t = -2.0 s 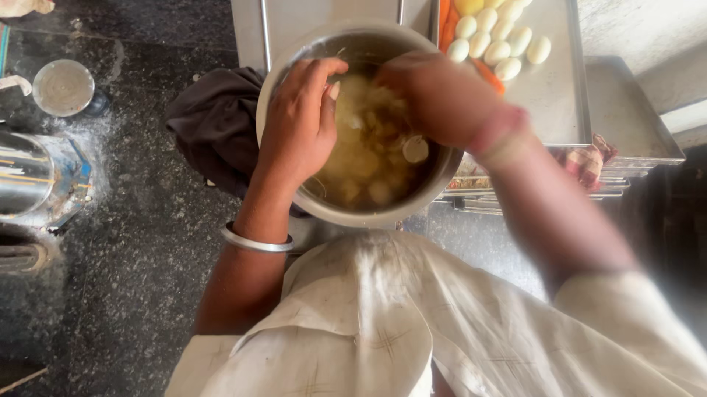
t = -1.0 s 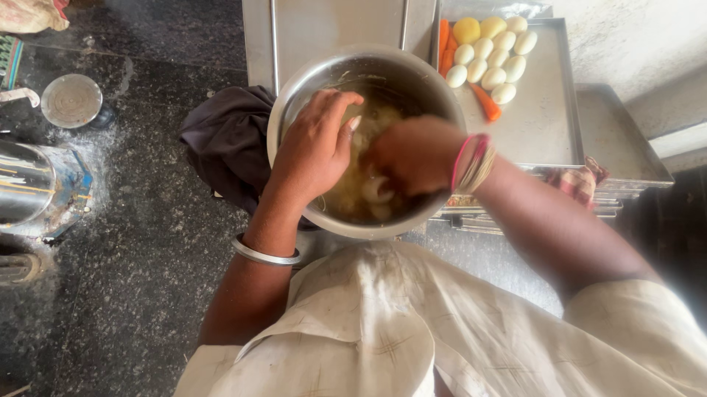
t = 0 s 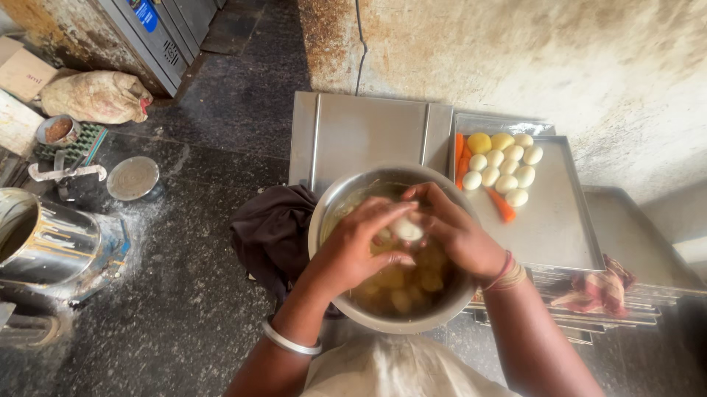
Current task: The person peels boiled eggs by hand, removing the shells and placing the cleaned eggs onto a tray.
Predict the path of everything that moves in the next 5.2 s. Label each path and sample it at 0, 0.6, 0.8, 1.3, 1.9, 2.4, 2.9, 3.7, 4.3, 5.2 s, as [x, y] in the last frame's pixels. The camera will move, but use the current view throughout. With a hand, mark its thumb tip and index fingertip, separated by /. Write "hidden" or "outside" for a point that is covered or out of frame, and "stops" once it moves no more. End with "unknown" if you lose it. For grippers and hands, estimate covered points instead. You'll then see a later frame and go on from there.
boiled egg: [408, 228] [407, 227] [408, 226] [409, 225] [412, 226] [404, 218] [407, 228] [396, 216] [404, 223] [402, 226]
left hand: [415, 257]/[418, 208] [400, 246]/[408, 204] [400, 243]/[411, 203] [405, 244]/[413, 200] [407, 245]/[418, 198] [409, 236]/[395, 210] [417, 244]/[397, 217] [399, 234]/[410, 199] [410, 236]/[403, 210] [410, 241]/[393, 211]
right hand: [421, 228]/[402, 202] [403, 236]/[398, 219] [402, 233]/[400, 222] [398, 237]/[399, 212] [399, 237]/[406, 220] [413, 228]/[414, 201] [407, 241]/[404, 205] [432, 213]/[420, 199] [433, 229]/[414, 204] [436, 223]/[418, 204]

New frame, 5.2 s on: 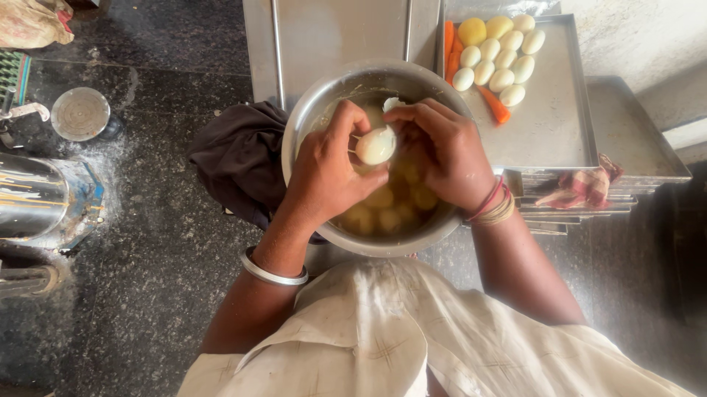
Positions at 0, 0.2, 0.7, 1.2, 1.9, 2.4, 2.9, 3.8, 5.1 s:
boiled egg: [376, 146] [378, 141] [380, 140] [379, 139] [371, 145] [376, 164] [388, 180] hidden [538, 30]
left hand: [387, 163]/[363, 129] [396, 155]/[368, 122] [397, 157]/[376, 121] [381, 158]/[378, 123] [384, 161]/[380, 120] [358, 176]/[359, 163] [345, 160]/[356, 159] [362, 139]/[363, 139] [341, 110]/[347, 109]
right hand: [415, 138]/[392, 116] [402, 142]/[390, 117] [411, 140]/[394, 113] [426, 144]/[399, 110] [406, 149]/[397, 133] [390, 183]/[382, 146] [395, 195]/[376, 176] [546, 57]/[538, 51] [378, 218]/[396, 190]

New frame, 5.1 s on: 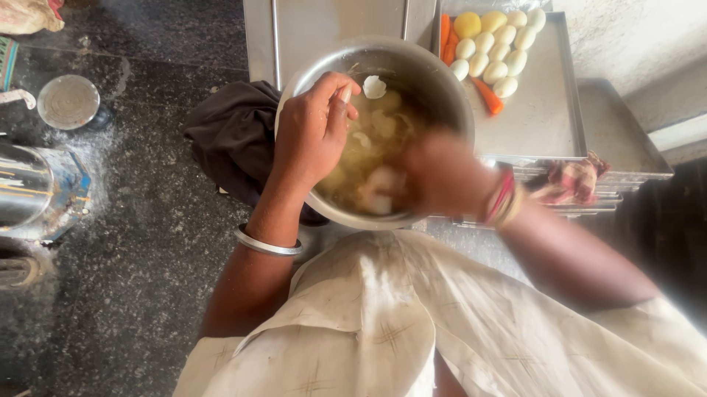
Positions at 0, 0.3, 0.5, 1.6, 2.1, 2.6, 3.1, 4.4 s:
boiled egg: [380, 202] [397, 126] [389, 127] [383, 101] [393, 110] [397, 101] [401, 102] [531, 93]
left hand: [349, 87]/[354, 88] [377, 123]/[382, 89] [394, 153]/[393, 93] [391, 127]/[375, 86] [393, 134]/[388, 92] [391, 125]/[390, 87] [380, 124]/[381, 87] [388, 151]/[382, 113]
right hand: [382, 199]/[399, 173] [398, 107]/[389, 121] [400, 95]/[395, 132] [403, 132]/[387, 82] [394, 130]/[385, 91] [400, 116]/[390, 91] [406, 114]/[388, 91] [534, 90]/[533, 80]

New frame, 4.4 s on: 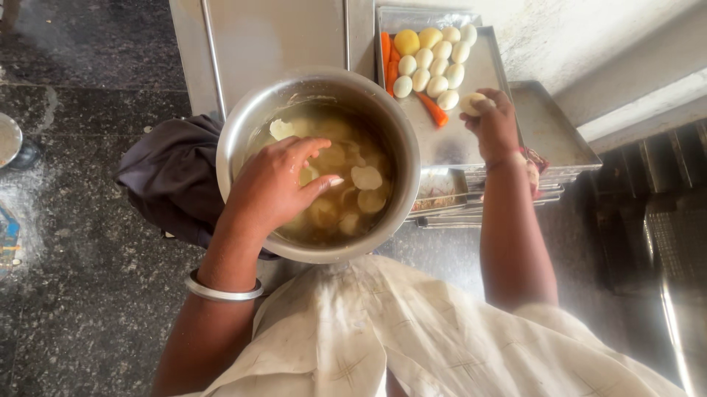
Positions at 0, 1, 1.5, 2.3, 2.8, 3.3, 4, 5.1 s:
boiled egg: [474, 105] [456, 89] stops
boiled egg: hidden hidden [323, 178] [331, 158] [334, 160] [333, 162] [326, 147] [321, 148]
left hand: [338, 181]/[327, 143] [279, 128]/[271, 94] [267, 118]/[265, 96] [340, 181]/[335, 130] [341, 184]/[344, 131] [331, 174]/[342, 130] [332, 166]/[322, 114] [333, 170]/[320, 116]
right hand: [477, 101]/[475, 91] [325, 153]/[317, 147] [322, 196]/[306, 174] [344, 142]/[322, 145] [333, 156]/[317, 152] [320, 185]/[319, 146] [324, 174]/[328, 114] [336, 161]/[333, 126]

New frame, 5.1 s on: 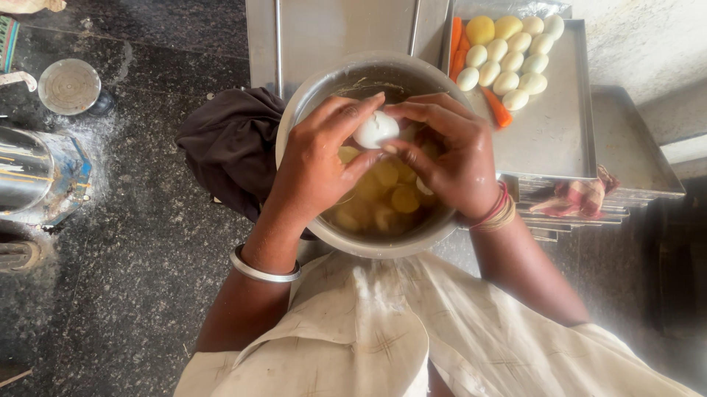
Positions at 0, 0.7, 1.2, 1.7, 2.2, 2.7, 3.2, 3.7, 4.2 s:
boiled egg: [377, 130] [383, 140] [381, 141] [371, 145] [370, 146] [375, 140] [371, 143] [370, 141] [370, 134]
left hand: [384, 154]/[381, 96] [395, 165]/[391, 106] [392, 166]/[388, 110] [376, 165]/[381, 111] [384, 170]/[383, 109] [385, 162]/[388, 110] [393, 164]/[377, 120] [387, 160]/[379, 117] [393, 155]/[383, 98]
right hand: [390, 145]/[393, 108] [419, 111]/[409, 104] [387, 148]/[390, 123] [386, 159]/[382, 133] [389, 154]/[384, 131] [419, 129]/[404, 109] [397, 138]/[391, 125] [426, 115]/[420, 109] [387, 148]/[395, 122]

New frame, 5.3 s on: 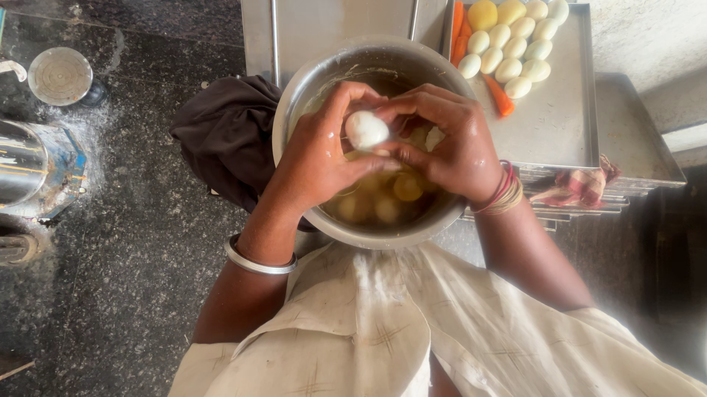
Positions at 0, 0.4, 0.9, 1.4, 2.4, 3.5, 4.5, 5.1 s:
left hand: [396, 160]/[375, 101] [393, 154]/[387, 107] [393, 158]/[381, 115] [390, 156]/[386, 105] [390, 157]/[389, 108] [383, 145]/[367, 99] [396, 142]/[373, 106] [402, 154]/[376, 116]
right hand: [379, 149]/[379, 109] [420, 94]/[414, 90] [380, 144]/[378, 114] [394, 123]/[399, 97] [392, 127]/[396, 92] [433, 118]/[419, 94] [396, 126]/[397, 102] [416, 100]/[405, 92]

